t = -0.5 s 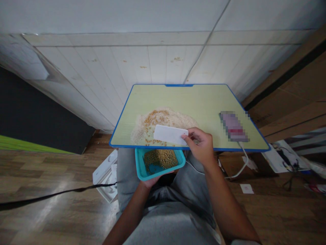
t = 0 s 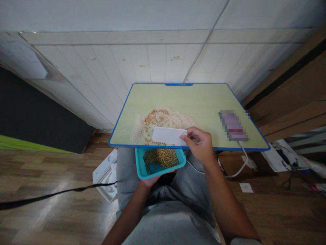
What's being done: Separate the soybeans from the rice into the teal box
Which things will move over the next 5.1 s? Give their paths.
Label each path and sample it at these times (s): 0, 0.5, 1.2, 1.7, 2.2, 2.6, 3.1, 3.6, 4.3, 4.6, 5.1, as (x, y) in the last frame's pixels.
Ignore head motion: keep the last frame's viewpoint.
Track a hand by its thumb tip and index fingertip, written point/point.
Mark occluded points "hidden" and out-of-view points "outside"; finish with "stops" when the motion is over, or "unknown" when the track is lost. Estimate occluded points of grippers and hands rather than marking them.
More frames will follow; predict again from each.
white rectangular card: (170, 136) (173, 136) (174, 139) (172, 137) (169, 139) (177, 132) (171, 135) (171, 140) (166, 137) (167, 136) (165, 138)

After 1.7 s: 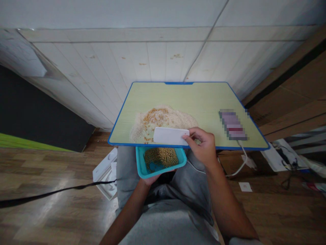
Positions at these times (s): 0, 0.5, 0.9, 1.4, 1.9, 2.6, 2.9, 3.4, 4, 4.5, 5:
white rectangular card: (171, 136) (168, 138) (176, 131) (170, 134) (170, 138) (165, 136) (166, 134) (164, 137) (160, 140) (165, 136) (162, 130)
left hand: (147, 150)/(161, 147) (147, 150)/(159, 146) (146, 152)/(158, 148) (145, 151)/(157, 147) (145, 151)/(155, 147) stops
right hand: (183, 135)/(184, 138) (180, 137)/(181, 140) (186, 132)/(187, 135) (181, 133)/(181, 136) (181, 137)/(184, 141) (176, 136)/(178, 140) (177, 135)/(178, 139) (176, 136)/(177, 140) (171, 141)/(172, 144) (175, 137)/(177, 141) (172, 131)/(172, 133)

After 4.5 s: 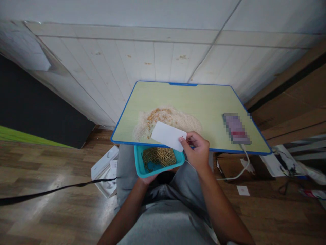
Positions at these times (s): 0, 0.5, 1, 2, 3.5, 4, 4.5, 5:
white rectangular card: (169, 136) (166, 130) (163, 132) (163, 136) (177, 138) (176, 142) (173, 142) (174, 143)
right hand: (180, 138)/(181, 142) (177, 131)/(177, 134) (174, 132)/(174, 136) (176, 134)/(174, 136) (189, 140)/(189, 143) (187, 146)/(186, 150) (184, 147)/(182, 151) (185, 149)/(183, 153)

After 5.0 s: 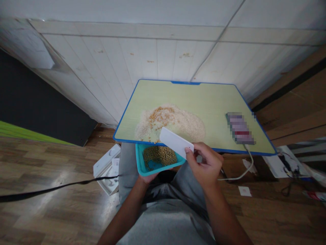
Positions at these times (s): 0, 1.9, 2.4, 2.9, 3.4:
white rectangular card: (176, 142) (171, 138) (162, 135) (161, 137) (159, 137)
right hand: (187, 148)/(186, 152) (183, 142)/(181, 145) (175, 138)/(172, 142) (173, 140)/(171, 143) (172, 141)/(169, 144)

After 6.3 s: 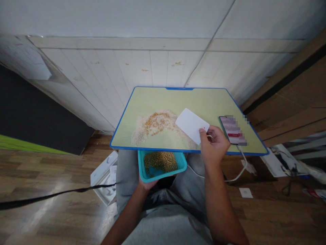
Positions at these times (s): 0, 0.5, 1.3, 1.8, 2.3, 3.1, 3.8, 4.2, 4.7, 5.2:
white rectangular card: (193, 126) (188, 126) (180, 129) (176, 132) (168, 133) (160, 139) (158, 141) (164, 132) (161, 134) (155, 141)
teal plastic box: (161, 163) (162, 163) (162, 162) (159, 162) (159, 162) (155, 160) stops
left hand: (147, 159)/(155, 155) (147, 159)/(156, 154) (146, 155)/(159, 152) (144, 156)/(156, 153) (144, 155)/(155, 152) stops
right hand: (201, 129)/(201, 128) (198, 129)/(196, 128) (190, 132)/(188, 133) (186, 135)/(184, 135) (179, 136)/(177, 136) (172, 140)/(170, 141) (171, 139)/(169, 140) (176, 135)/(173, 135) (172, 134)/(169, 135) (167, 138)/(166, 139)

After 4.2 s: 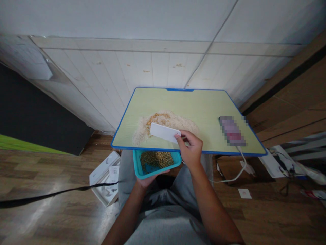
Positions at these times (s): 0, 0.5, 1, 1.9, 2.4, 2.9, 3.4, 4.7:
white rectangular card: (166, 133) (162, 134) (157, 141) (165, 140) (183, 130) (186, 119) (181, 111) (175, 106)
teal plastic box: (157, 161) (157, 161) (156, 161) (157, 161) (157, 161) (158, 161) (159, 162) (165, 165)
left hand: (141, 155)/(154, 151) (142, 155)/(154, 151) (142, 155)/(153, 150) (143, 154)/(154, 150) (143, 155)/(154, 151) (143, 156)/(153, 152) (143, 157)/(155, 153) (150, 159)/(162, 154)
right hand: (177, 135)/(174, 135) (173, 134)/(170, 135) (169, 138)/(167, 139) (175, 142)/(176, 145) (192, 134)/(192, 136) (195, 122)/(194, 124) (190, 112)/(190, 113) (182, 102)/(182, 103)

